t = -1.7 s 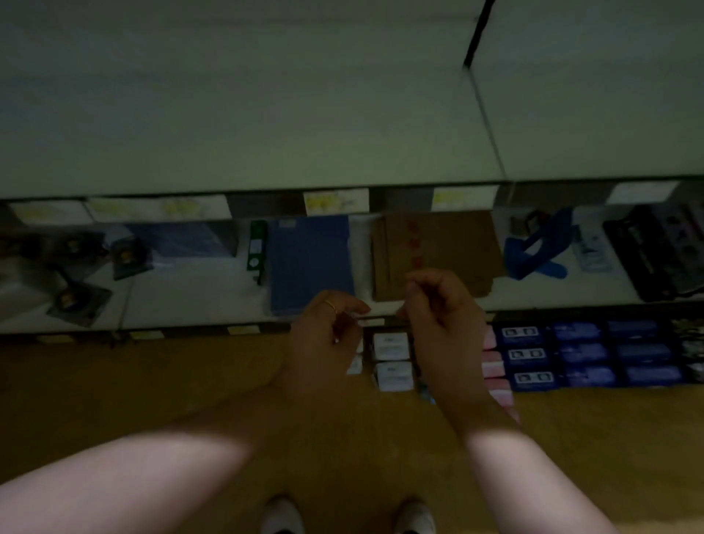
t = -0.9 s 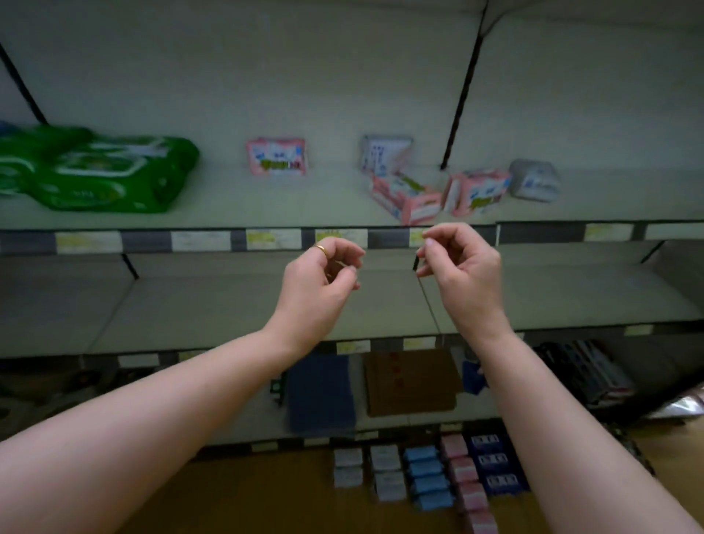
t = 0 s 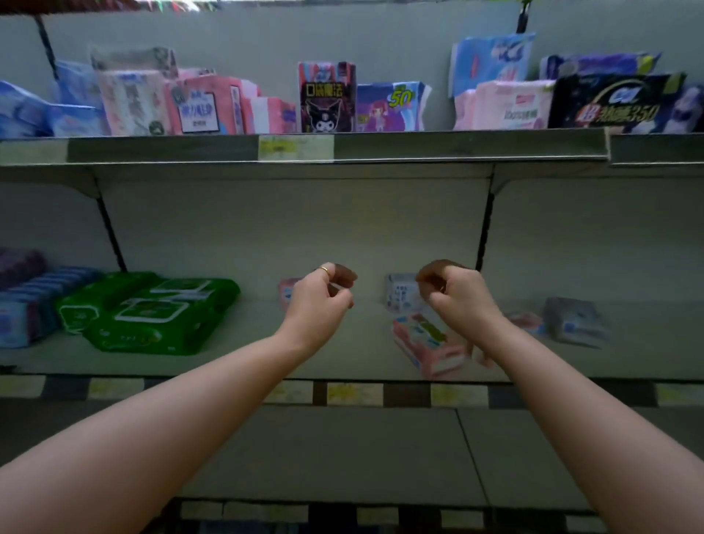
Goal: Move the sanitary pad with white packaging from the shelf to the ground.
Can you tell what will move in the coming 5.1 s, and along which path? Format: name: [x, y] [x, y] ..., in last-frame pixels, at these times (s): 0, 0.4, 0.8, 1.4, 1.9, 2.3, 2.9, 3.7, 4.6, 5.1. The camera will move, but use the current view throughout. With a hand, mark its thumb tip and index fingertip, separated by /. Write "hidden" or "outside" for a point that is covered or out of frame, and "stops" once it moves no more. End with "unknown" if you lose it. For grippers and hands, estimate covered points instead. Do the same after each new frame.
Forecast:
white ABC sanitary pad pack: [403, 292] [403, 292] [401, 290] [396, 267] [399, 307] [384, 422] outside outside outside outside
left hand: [343, 292]/[357, 280] [361, 286]/[364, 276] [360, 291]/[361, 283] [385, 291]/[354, 264] [390, 318]/[384, 307] [373, 450]/[367, 413] outside outside outside outside
right hand: [423, 280]/[416, 278] [405, 288]/[405, 273] [401, 299]/[407, 271] [393, 277]/[395, 249] [426, 285]/[420, 268] [409, 412]/[404, 377] outside outside outside outside

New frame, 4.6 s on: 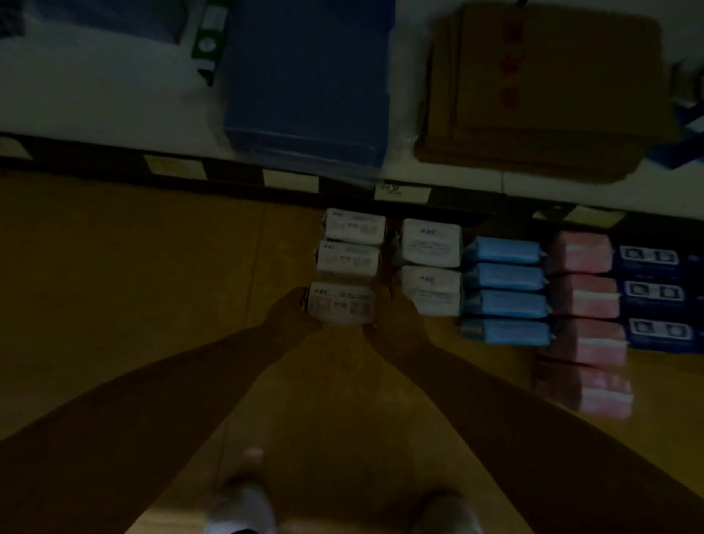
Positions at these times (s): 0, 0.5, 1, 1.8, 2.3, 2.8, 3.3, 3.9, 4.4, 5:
left hand: [322, 322]/[314, 289] [323, 304]/[318, 280] unknown
right hand: [368, 324]/[374, 282] [365, 298]/[370, 269] [380, 295]/[381, 266] [633, 54]/[557, 103] unknown

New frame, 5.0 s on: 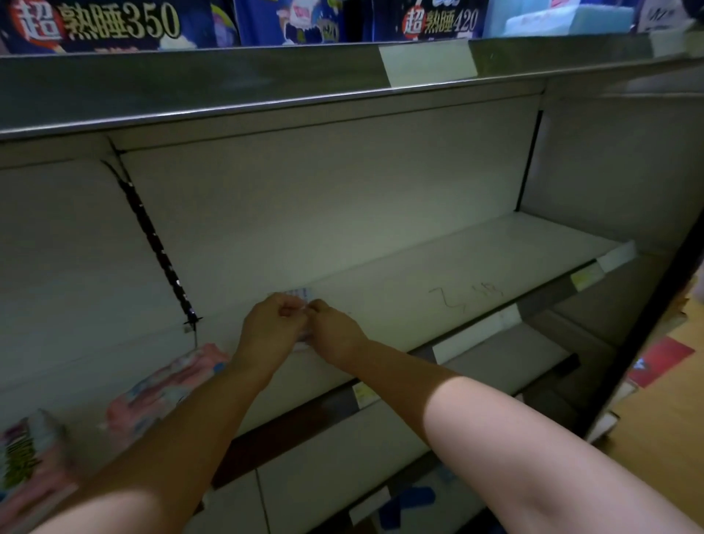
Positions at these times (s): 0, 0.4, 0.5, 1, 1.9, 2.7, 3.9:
white ABC sanitary pad pack: [303, 317] [305, 329] [307, 329] [293, 284] [239, 345] outside hidden
left hand: [304, 314]/[305, 304] [288, 322]/[295, 310] [285, 326]/[290, 312] [298, 319]/[231, 272] [221, 403]/[189, 353] unknown
right hand: [308, 335]/[305, 319] [318, 325]/[316, 325] [324, 320]/[320, 320] [334, 291]/[327, 287] [240, 336]/[259, 334] unknown

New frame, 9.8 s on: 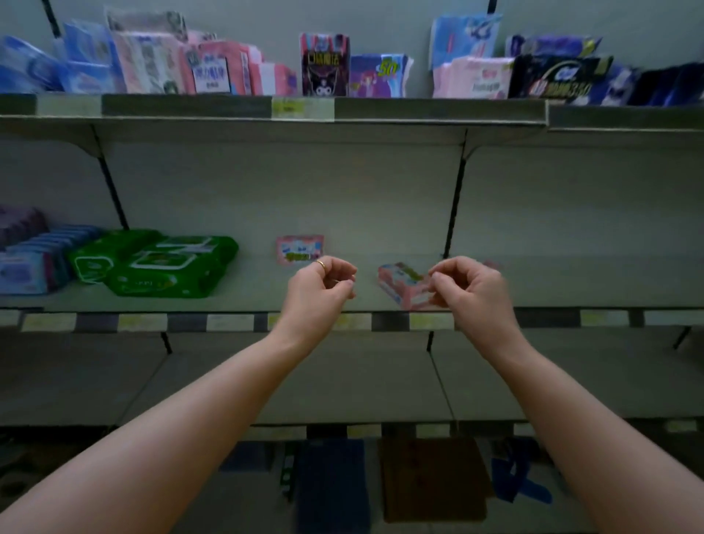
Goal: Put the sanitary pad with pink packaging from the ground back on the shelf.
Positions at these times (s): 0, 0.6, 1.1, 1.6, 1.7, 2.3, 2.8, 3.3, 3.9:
pink sanitary pad pack: [405, 284] [405, 284] [397, 271] [412, 237] [421, 245] [386, 254] [277, 272] [260, 339] [311, 379]
left hand: [351, 281]/[361, 273] [374, 265]/[384, 259] [366, 258]/[359, 261] [392, 238]/[397, 241] [396, 248]/[398, 245] [361, 264]/[344, 254] [257, 302]/[261, 293] [225, 335]/[218, 283] [286, 398]/[280, 368]
right hand: [436, 270]/[429, 274] [411, 268]/[412, 257] [392, 283]/[409, 245] [413, 264]/[423, 209] [424, 261]/[435, 215] [407, 272]/[393, 256] [276, 311]/[294, 293] [276, 351]/[265, 314] [348, 382]/[343, 359]

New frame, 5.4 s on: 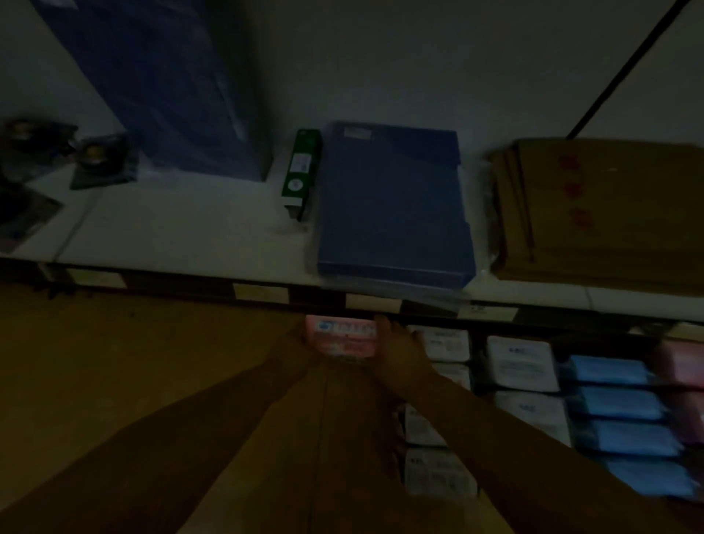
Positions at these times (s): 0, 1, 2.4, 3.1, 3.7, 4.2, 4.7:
pink sanitary pad pack: [342, 337] [345, 339] [373, 312] [373, 312] hidden hidden hidden
left hand: [325, 350]/[321, 331] [330, 341]/[335, 342] unknown

